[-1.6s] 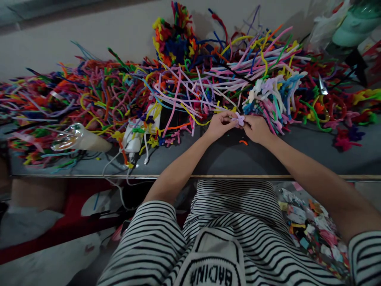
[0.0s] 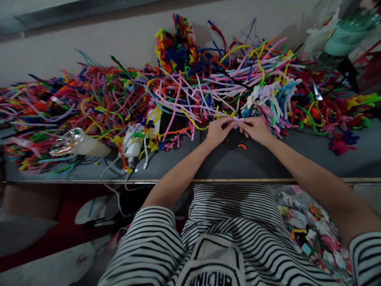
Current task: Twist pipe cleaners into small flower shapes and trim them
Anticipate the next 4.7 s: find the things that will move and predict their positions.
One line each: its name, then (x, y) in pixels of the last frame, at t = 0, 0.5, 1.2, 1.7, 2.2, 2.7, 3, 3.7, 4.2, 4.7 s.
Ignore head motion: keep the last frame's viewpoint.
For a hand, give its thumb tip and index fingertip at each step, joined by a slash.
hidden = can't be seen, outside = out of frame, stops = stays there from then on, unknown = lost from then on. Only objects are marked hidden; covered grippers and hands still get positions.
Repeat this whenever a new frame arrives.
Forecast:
left hand: (237, 122)/(236, 119) (238, 123)/(237, 120) (238, 122)/(238, 121) (329, 261)/outside (245, 115)/(250, 106) (238, 116)/(236, 117) (238, 116)/(236, 120) (235, 116)/(235, 119) (236, 116)/(234, 121) (233, 113)/(237, 112)

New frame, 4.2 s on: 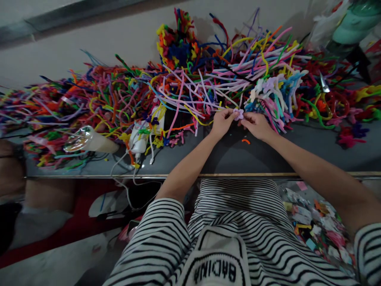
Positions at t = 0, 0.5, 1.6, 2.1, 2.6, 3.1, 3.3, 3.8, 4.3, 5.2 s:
lavender pipe cleaner flower: (239, 114) (243, 114) (242, 117) stops
left hand: (239, 111)/(237, 117) (236, 108)/(241, 107) (238, 114)/(240, 116) (238, 119)/(239, 118) (242, 115)/(240, 118) (244, 117)/(244, 115) (243, 115)/(244, 115) (241, 111)/(242, 113) (243, 113)/(240, 120) (243, 110)/(240, 118)
right hand: (237, 120)/(238, 122) (241, 112)/(245, 120) (240, 118)/(246, 124) (239, 121)/(246, 126) (241, 120)/(247, 124) stops

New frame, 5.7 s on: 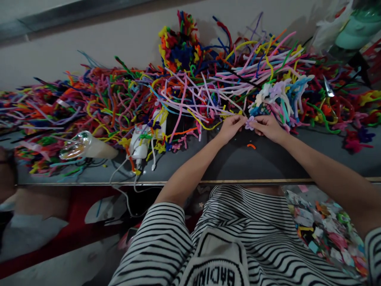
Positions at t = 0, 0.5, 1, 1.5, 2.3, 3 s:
lavender pipe cleaner flower: (249, 123) (249, 122) (245, 120) (247, 126) (247, 118) (241, 116)
left hand: (250, 116)/(244, 125) (246, 116)/(243, 125) (245, 118)/(244, 119) (250, 124)/(245, 127) (247, 117)/(245, 119) (242, 119)/(241, 115)
right hand: (247, 124)/(252, 129) (250, 123)/(254, 131) (248, 121)/(251, 127) (245, 123)/(247, 125) (247, 120)/(248, 117) (249, 118)/(249, 118)

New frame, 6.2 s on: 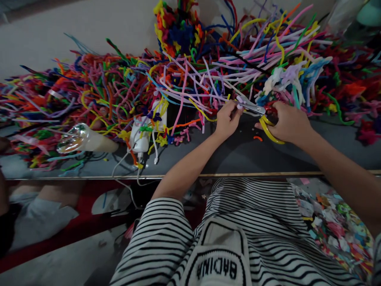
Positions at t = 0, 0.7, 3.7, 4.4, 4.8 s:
lavender pipe cleaner flower: (240, 102) (241, 106) (243, 104) (250, 110) (254, 108)
scissors with red and yellow handles: (264, 114) (265, 114) (351, 83) (359, 86) (359, 86)
left hand: (245, 106)/(241, 111) (246, 104)/(246, 115) (243, 107)/(244, 106) (243, 103)/(246, 103) (254, 110)/(253, 105)
right hand: (254, 123)/(266, 111) (256, 123)/(269, 114) (341, 67)/(331, 68) (247, 111)/(248, 111) (254, 103)/(251, 109)

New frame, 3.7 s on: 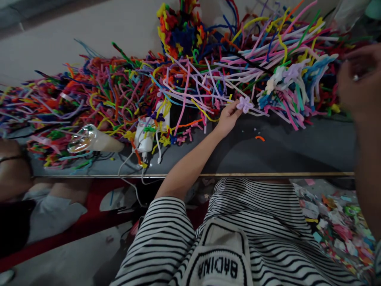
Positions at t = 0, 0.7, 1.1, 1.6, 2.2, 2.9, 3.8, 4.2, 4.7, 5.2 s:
lavender pipe cleaner flower: (245, 104) (251, 110) (255, 108) (251, 109) stops
left hand: (244, 107)/(246, 106) (244, 103)/(247, 103) (255, 109)/(254, 105) (249, 108)/(249, 108) (251, 107)/(249, 106) (249, 107)/(247, 106) (253, 109)/(249, 115) (253, 109)/(248, 116) stops
right hand: (345, 64)/(335, 66) (249, 111)/(250, 111) (255, 103)/(252, 109) (253, 107)/(251, 112) (253, 108)/(251, 102) (252, 108)/(253, 111) (249, 111)/(250, 111) stops

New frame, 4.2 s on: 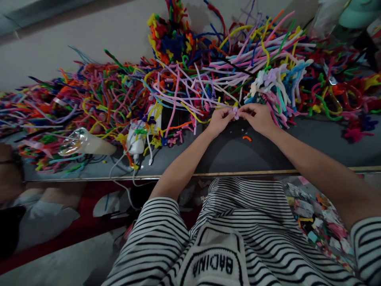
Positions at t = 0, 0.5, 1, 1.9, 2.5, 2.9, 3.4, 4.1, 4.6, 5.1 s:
left hand: (238, 110)/(236, 117) (238, 110)/(236, 117) (237, 109)/(235, 116) (237, 111)/(237, 113) (235, 108)/(236, 107) (237, 110)/(236, 111) (238, 112)/(235, 114) (240, 113)/(236, 114) (237, 110)/(235, 107) (237, 111)/(238, 109)
right hand: (235, 113)/(237, 114) (235, 113)/(237, 113) (233, 114)/(237, 112) (236, 111)/(245, 116) (239, 107)/(240, 112) (237, 109)/(240, 113) (236, 114)/(239, 117) (235, 116)/(240, 115) (235, 114)/(239, 114) (236, 111)/(239, 112)

